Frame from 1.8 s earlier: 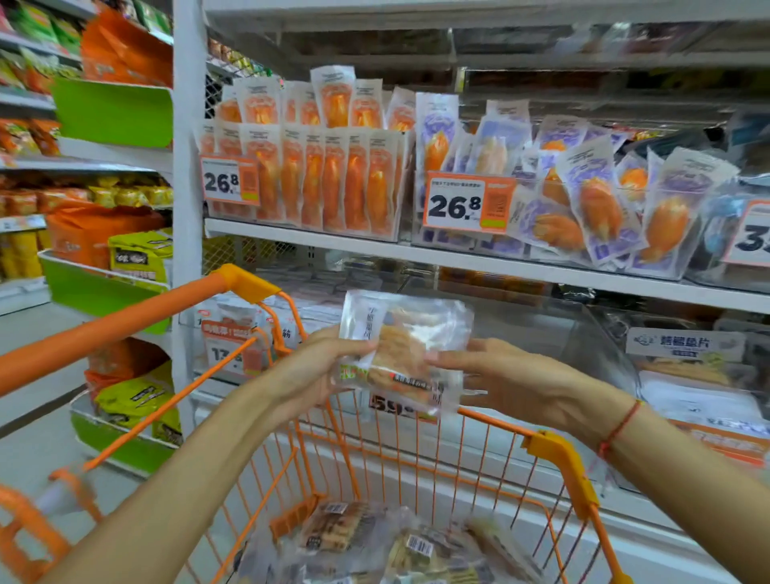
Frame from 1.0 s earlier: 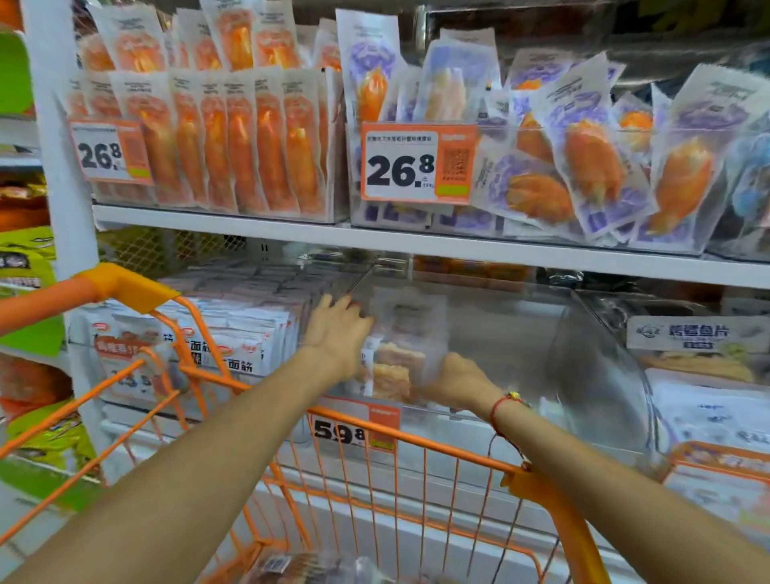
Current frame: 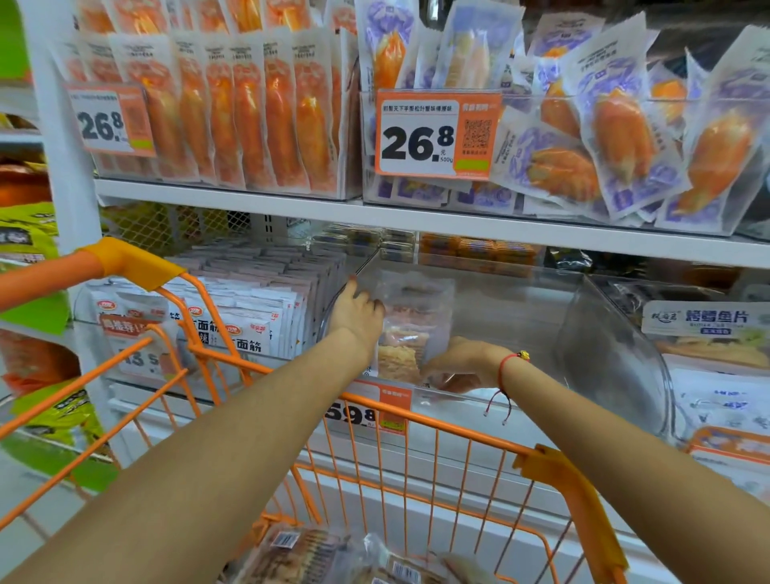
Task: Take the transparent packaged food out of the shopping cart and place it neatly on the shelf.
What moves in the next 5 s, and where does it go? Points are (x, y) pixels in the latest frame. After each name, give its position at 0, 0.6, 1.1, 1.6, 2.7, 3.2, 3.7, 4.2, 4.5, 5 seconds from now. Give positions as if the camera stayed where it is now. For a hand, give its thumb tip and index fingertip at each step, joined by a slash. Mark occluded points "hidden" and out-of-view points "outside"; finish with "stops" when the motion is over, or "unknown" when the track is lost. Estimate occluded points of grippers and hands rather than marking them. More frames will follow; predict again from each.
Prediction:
clear dried squid packet: (301, 556) (301, 556) (301, 556) (298, 560) (313, 468) (288, 465) hidden hidden hidden hidden
clear dried squid packet: hidden outside outside outside outside outside outside (256, 518) (306, 464) (409, 332)
left hand: (366, 336)/(377, 293) (340, 330)/(361, 293) (229, 541)/(240, 534) outside/(287, 533) (265, 496)/(241, 493) (232, 495)/(238, 484) unknown
right hand: (418, 378)/(419, 367) (444, 338)/(446, 314) (344, 571)/(303, 541) outside (328, 478)/(330, 489) outside (321, 464)/(287, 442) (278, 571)/(257, 503) (345, 415)/(388, 332) (422, 330)/(437, 323)

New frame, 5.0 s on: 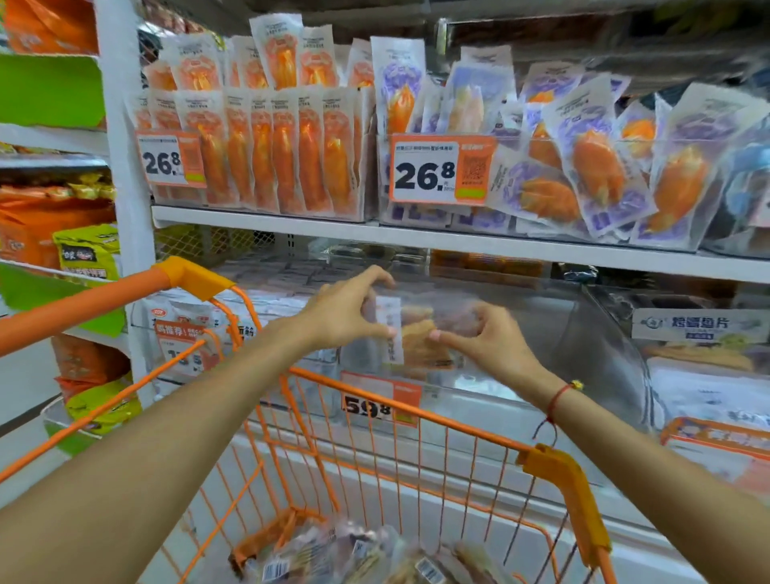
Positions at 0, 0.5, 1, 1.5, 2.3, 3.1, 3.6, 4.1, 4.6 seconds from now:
clear dried squid packet: (419, 334) (411, 353) (411, 355) (397, 352) (397, 352) (397, 352) (397, 352) (397, 352) hidden
clear dried squid packet: outside outside outside outside outside (300, 474) (291, 500) (281, 497) (300, 461)
clear dried squid packet: hidden hidden hidden outside outside outside outside outside (376, 449)
left hand: (402, 331)/(393, 291) (390, 358)/(383, 318) (379, 354)/(389, 310) (321, 372)/(354, 357) (291, 576)/(306, 502) (288, 461)/(300, 474) (285, 489)/(285, 488) (275, 476)/(266, 481) (278, 425)/(296, 415)
right hand: (430, 333)/(443, 327) (418, 371)/(447, 367) (432, 383)/(438, 386) (428, 387)/(420, 361) outside/(342, 560) (346, 469)/(324, 462) (337, 496)/(341, 496) outside/(420, 548) (411, 408)/(389, 408)

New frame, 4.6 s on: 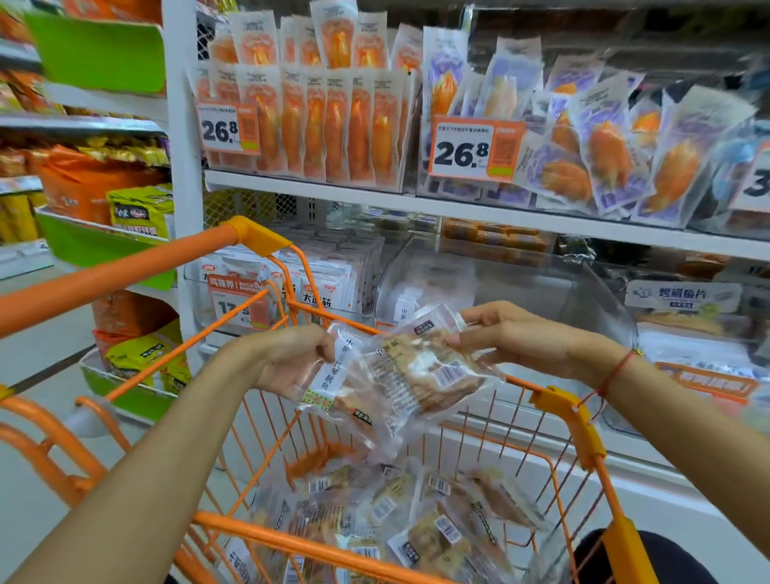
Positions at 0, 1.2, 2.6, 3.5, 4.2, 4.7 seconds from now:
clear dried squid packet: (349, 388) (389, 335) (361, 363) hidden hidden hidden
clear dried squid packet: (427, 365) (355, 494) (366, 328) (371, 331) (343, 331) hidden
clear dried squid packet: (436, 544) (436, 544) (436, 544) (410, 499) (377, 335) (380, 325)
left hand: (331, 359)/(341, 354) (366, 326)/(382, 330) (353, 307)/(384, 333) (350, 325)/(352, 331) (329, 322)/(346, 331) (335, 320)/(361, 324)
right hand: (447, 342)/(427, 344) (408, 356)/(393, 318) (391, 355)/(363, 325) (417, 485)/(412, 461) (421, 362)/(386, 348) (387, 335)/(395, 316)

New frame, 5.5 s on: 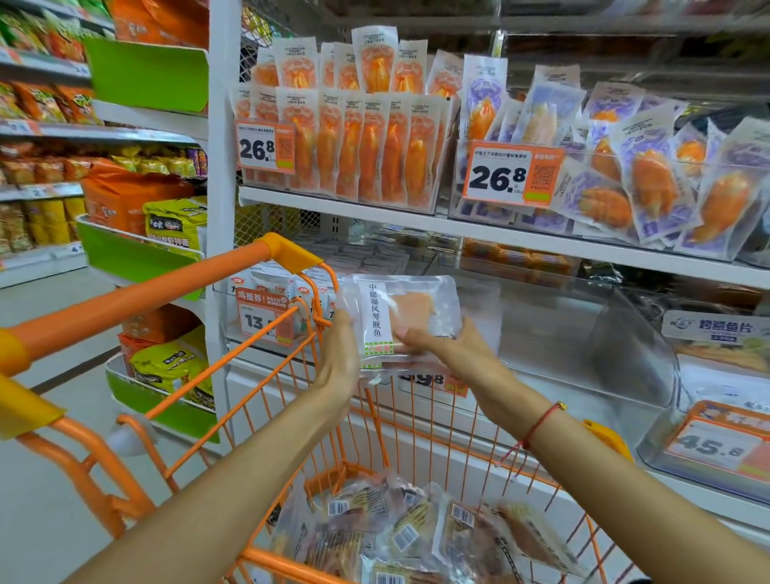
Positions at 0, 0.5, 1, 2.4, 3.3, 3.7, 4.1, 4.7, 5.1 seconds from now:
clear dried squid packet: (403, 321) (446, 282) (470, 311) (464, 333) (465, 324) (472, 337) (464, 339) stops
left hand: (351, 315)/(386, 322) (443, 291)/(410, 266) (451, 325)/(446, 285) (433, 334)/(449, 333) (451, 307)/(447, 318) (467, 327)/(460, 333) (458, 337)/(461, 336) (455, 337)/(443, 336) (472, 337)/(475, 323)
right hand: (397, 331)/(426, 315) (462, 287)/(453, 290) (475, 338)/(484, 314) (470, 350)/(464, 349) (487, 337)/(480, 329) (506, 370)/(501, 374) (485, 354)/(487, 352) (497, 347)/(492, 346) (487, 329)/(477, 349)

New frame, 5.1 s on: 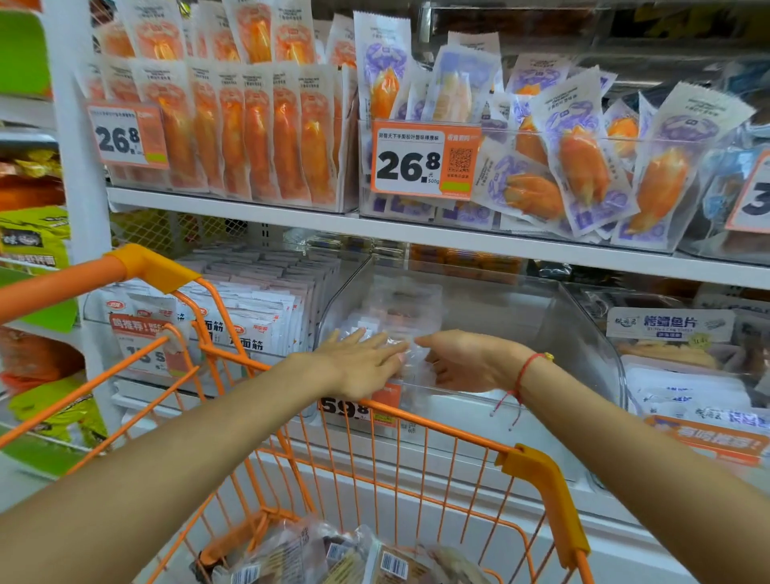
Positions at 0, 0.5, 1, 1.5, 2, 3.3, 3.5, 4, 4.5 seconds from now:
clear dried squid packet: hidden outside outside outside (283, 540) outside outside (229, 495) (254, 491)
clear dried squid packet: hidden outside outside outside outside outside outside (364, 445) (292, 497)
left hand: (400, 355)/(407, 335) (358, 348)/(374, 329) (280, 576)/(292, 542) (282, 528)/(275, 529) (277, 410)/(267, 496) (261, 535)/(269, 494) (243, 526)/(254, 499) (244, 455)/(244, 454) (235, 412)/(283, 441)
right hand: (418, 343)/(411, 366) (440, 351)/(434, 355) outside/(346, 538) outside (310, 493)/(308, 496) outside/(323, 565) outside/(346, 563) (384, 428)/(388, 430) (286, 573)/(285, 563)

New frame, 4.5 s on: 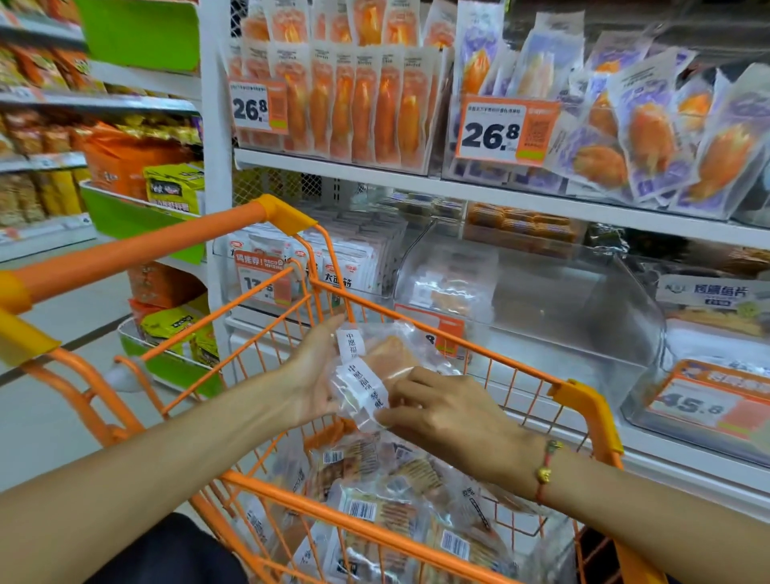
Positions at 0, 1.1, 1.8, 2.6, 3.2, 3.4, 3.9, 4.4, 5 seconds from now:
clear dried squid packet: (385, 383) (351, 353) (355, 347) hidden hidden hidden hidden hidden hidden
clear dried squid packet: (375, 533) (360, 501) (453, 431) (369, 354) (465, 313) (524, 280) (546, 266) (529, 279) (524, 286)
left hand: (346, 320)/(378, 346) (330, 332)/(326, 329) (339, 325)/(337, 312) (341, 322)/(376, 338) (437, 288)/(434, 289) (511, 266)/(512, 278) (525, 277)/(520, 246) (512, 263)/(516, 236) (517, 267)/(520, 250)
right hand: (387, 423)/(382, 422) (370, 531)/(361, 473) (458, 417)/(450, 423) (366, 387)/(344, 341) (483, 302)/(466, 318) (541, 271)/(529, 290) (555, 275)/(569, 269) (542, 290)/(559, 285) (546, 289)/(551, 260)

